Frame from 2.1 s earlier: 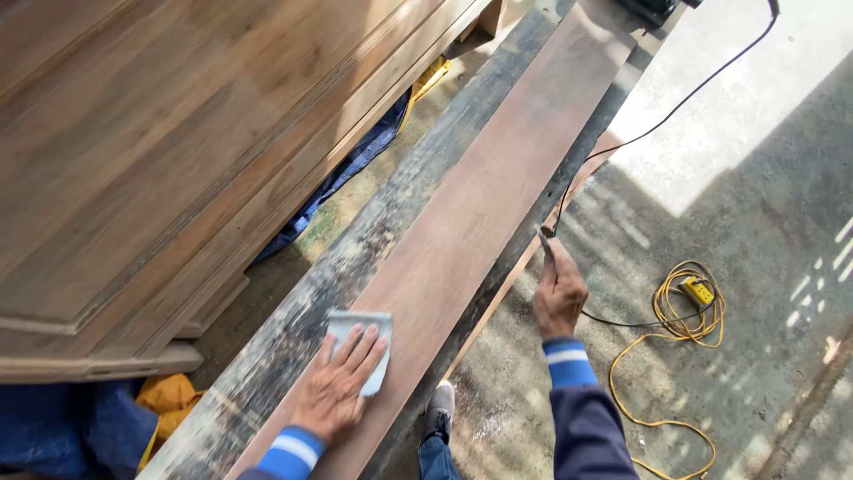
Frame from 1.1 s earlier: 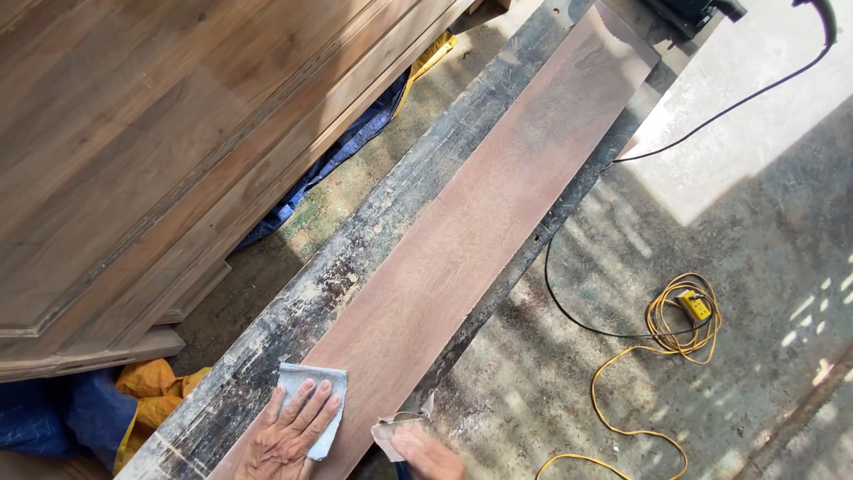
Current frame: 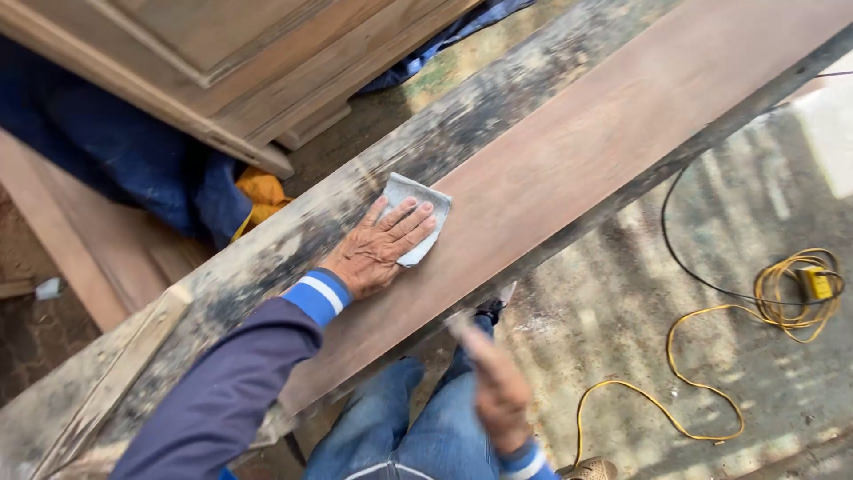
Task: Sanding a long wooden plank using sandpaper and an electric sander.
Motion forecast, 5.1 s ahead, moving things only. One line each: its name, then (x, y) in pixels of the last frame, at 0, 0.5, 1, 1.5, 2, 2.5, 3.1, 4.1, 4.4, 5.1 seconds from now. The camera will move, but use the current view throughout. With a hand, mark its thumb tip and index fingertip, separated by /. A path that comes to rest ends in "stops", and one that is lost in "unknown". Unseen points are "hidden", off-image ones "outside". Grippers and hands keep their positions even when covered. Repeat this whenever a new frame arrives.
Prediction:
light blue-grey sandpaper sheet: (416, 213) (348, 235) (354, 239) (346, 238) (542, 213) (603, 155) (634, 145) (669, 136) (485, 225) (383, 260)
folded brown sandpaper piece: (460, 327) (349, 388) (331, 405) (348, 380) (808, 68) (794, 18) (796, 14) (800, 10) (683, 95) (506, 241)
left hand: (401, 254)/(429, 218) (352, 287)/(368, 239) (354, 281)/(369, 242) (340, 286)/(363, 242) (520, 258)/(564, 219) (596, 197)/(627, 154) (617, 187)/(657, 146) (656, 177)/(689, 138) (481, 264)/(504, 223) (384, 303)/(404, 259)
right hand: (483, 357)/(473, 338) (380, 417)/(355, 397) (361, 426)/(338, 408) (379, 408)/(358, 392) (802, 94)/(816, 69) (768, 41)/(781, 19) (772, 38)/(788, 15) (770, 39)/(785, 17) (662, 108)/(674, 90) (505, 255)/(498, 237)

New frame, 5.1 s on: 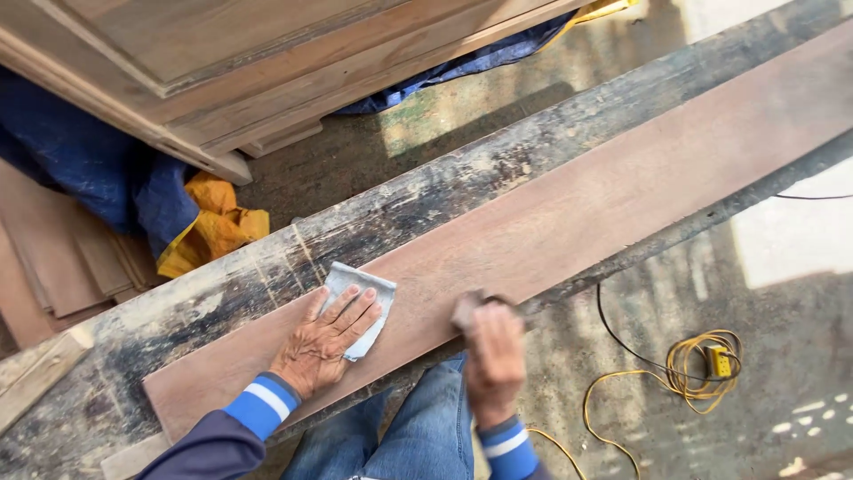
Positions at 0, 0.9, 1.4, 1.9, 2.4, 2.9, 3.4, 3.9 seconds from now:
light blue-grey sandpaper sheet: (357, 304) (337, 308) (349, 304) (356, 296) (368, 293) (517, 288) (406, 313) (269, 313)
folded brown sandpaper piece: (481, 312) (720, 189) (729, 182) (633, 224) (488, 312) (608, 250) (589, 255) (478, 314)
left hand: (350, 347)/(378, 307) (344, 339)/(357, 311) (352, 351)/(365, 310) (355, 331)/(378, 298) (368, 334)/(390, 296) (501, 327)/(536, 298) (384, 347)/(420, 323) (268, 354)/(287, 316)
right hand: (478, 325)/(475, 307) (699, 205)/(702, 194) (707, 198)/(714, 183) (620, 233)/(628, 223) (481, 320)/(484, 305) (598, 258)/(607, 244) (576, 265)/(584, 253) (453, 332)/(454, 319)

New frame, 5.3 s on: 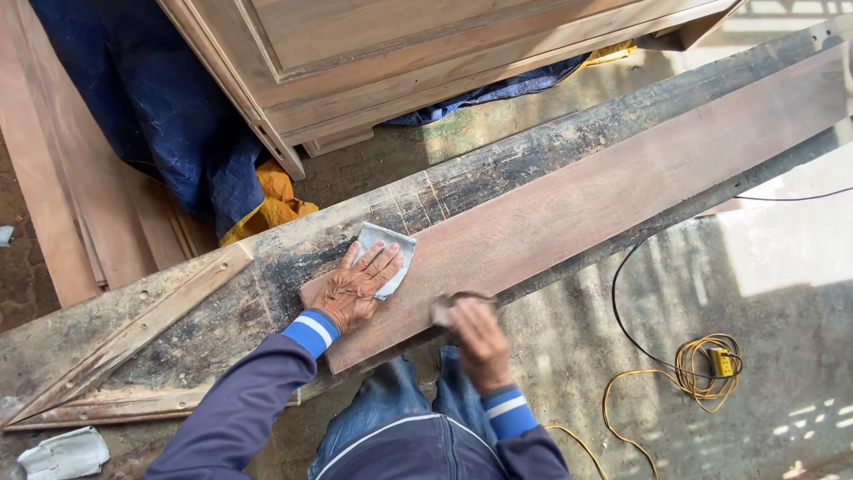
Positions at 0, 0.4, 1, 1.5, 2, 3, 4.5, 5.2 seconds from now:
light blue-grey sandpaper sheet: (385, 255) (482, 278) (523, 258) (604, 195) (600, 196) (627, 193) (491, 247) (496, 239)
folded brown sandpaper piece: (460, 308) (529, 269) (603, 221) (776, 155) (780, 141) (806, 134) (600, 177) (547, 212)
left hand: (391, 298)/(403, 261) (465, 315)/(499, 288) (508, 291)/(540, 262) (603, 226)/(623, 194) (595, 224)/(619, 193) (626, 223)/(647, 190) (510, 279)/(507, 235) (522, 273)/(510, 227)
right hand: (466, 323)/(454, 307) (518, 283)/(524, 269) (591, 232)/(597, 217) (759, 160)/(761, 153) (766, 149)/(775, 138) (797, 141)/(796, 135) (606, 200)/(595, 175) (552, 232)/(541, 215)

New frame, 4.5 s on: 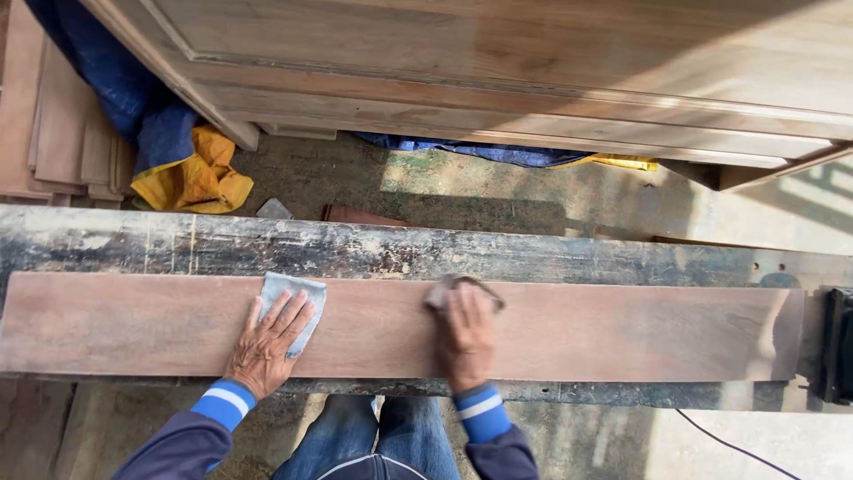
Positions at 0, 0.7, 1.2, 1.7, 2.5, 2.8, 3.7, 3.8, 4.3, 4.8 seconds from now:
light blue-grey sandpaper sheet: (292, 308) (296, 303) (297, 305) (306, 304) (102, 282) (92, 282) (107, 290) (104, 291) (360, 308) (277, 294)
folded brown sandpaper piece: (461, 295) (379, 302) (365, 317) (449, 305) (200, 302) (364, 273) (405, 289) (453, 293) (523, 319) (373, 342)
left hand: (299, 348)/(311, 304) (308, 350)/(311, 299) (300, 349)/(312, 300) (314, 353)/(318, 301) (129, 321)/(111, 268) (123, 320)/(102, 269) (135, 327)/(123, 278) (137, 326)/(123, 278) (367, 351)/(374, 305) (291, 338)/(297, 283)
right hand: (458, 321)/(452, 290) (376, 324)/(365, 302) (355, 343)/(348, 319) (437, 316)/(447, 302) (220, 321)/(206, 296) (352, 277)/(363, 272) (397, 302)/(401, 289) (435, 298)/(445, 288) (504, 329)/(518, 316) (373, 363)/(367, 337)

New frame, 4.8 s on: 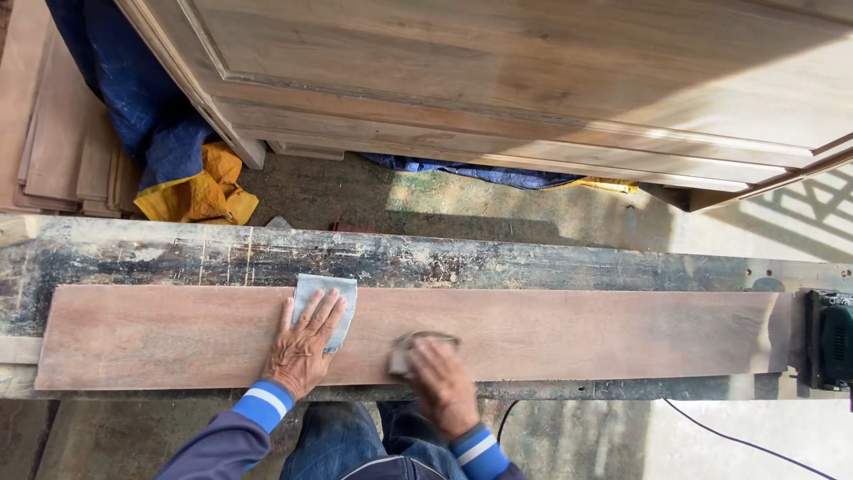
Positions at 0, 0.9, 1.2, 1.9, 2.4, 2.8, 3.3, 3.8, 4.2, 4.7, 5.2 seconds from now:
light blue-grey sandpaper sheet: (324, 308) (325, 304) (316, 306) (143, 323) (136, 319) (141, 325) (137, 327) (129, 334) (131, 340) (419, 301) (292, 288)
folded brown sandpaper piece: (420, 352) (577, 303) (462, 307) (272, 280) (79, 263) (82, 252) (93, 249) (319, 264) (450, 270) (589, 285) (482, 286)
left hand: (337, 350)/(345, 297) (339, 343)/(346, 293) (318, 348)/(325, 298) (158, 370)/(153, 315) (154, 371)/(158, 319) (155, 373)/(162, 328) (150, 373)/(154, 326) (138, 375)/(139, 321) (173, 379)/(155, 333) (435, 342)/(439, 291) (339, 299)/(305, 269)
right hand: (419, 372)/(415, 347) (561, 304)/(567, 297) (453, 328)/(458, 309) (271, 304)/(263, 283) (92, 286)/(68, 264) (85, 274)/(65, 253) (99, 273)/(81, 253) (328, 280)/(311, 263) (437, 289)/(429, 267) (575, 303)/(581, 283) unknown

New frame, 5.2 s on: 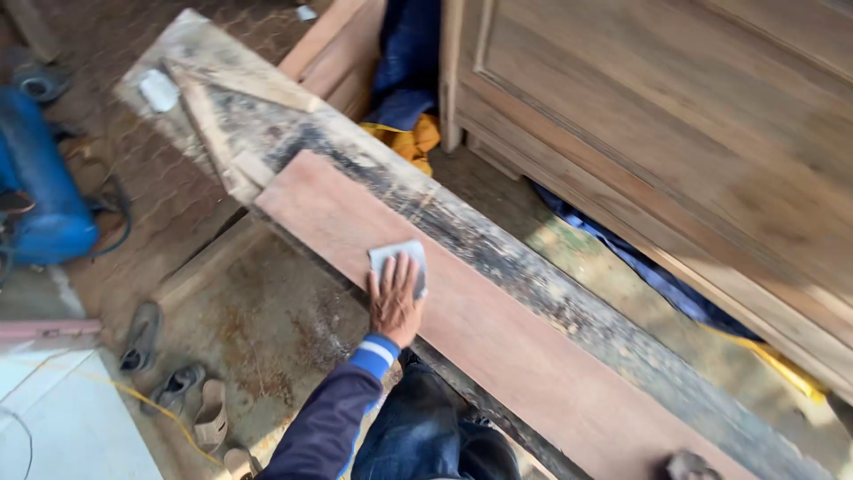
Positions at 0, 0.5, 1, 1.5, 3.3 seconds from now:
light blue-grey sandpaper sheet: (399, 268) (403, 332) (392, 280) (374, 266) (306, 185)
folded brown sandpaper piece: (553, 359) (456, 303) (263, 174) (272, 178) hidden
left hand: (426, 298)/(417, 259) (417, 369)/(410, 325) (420, 314)/(416, 302) (402, 298)/(394, 277) (337, 199)/(312, 170)

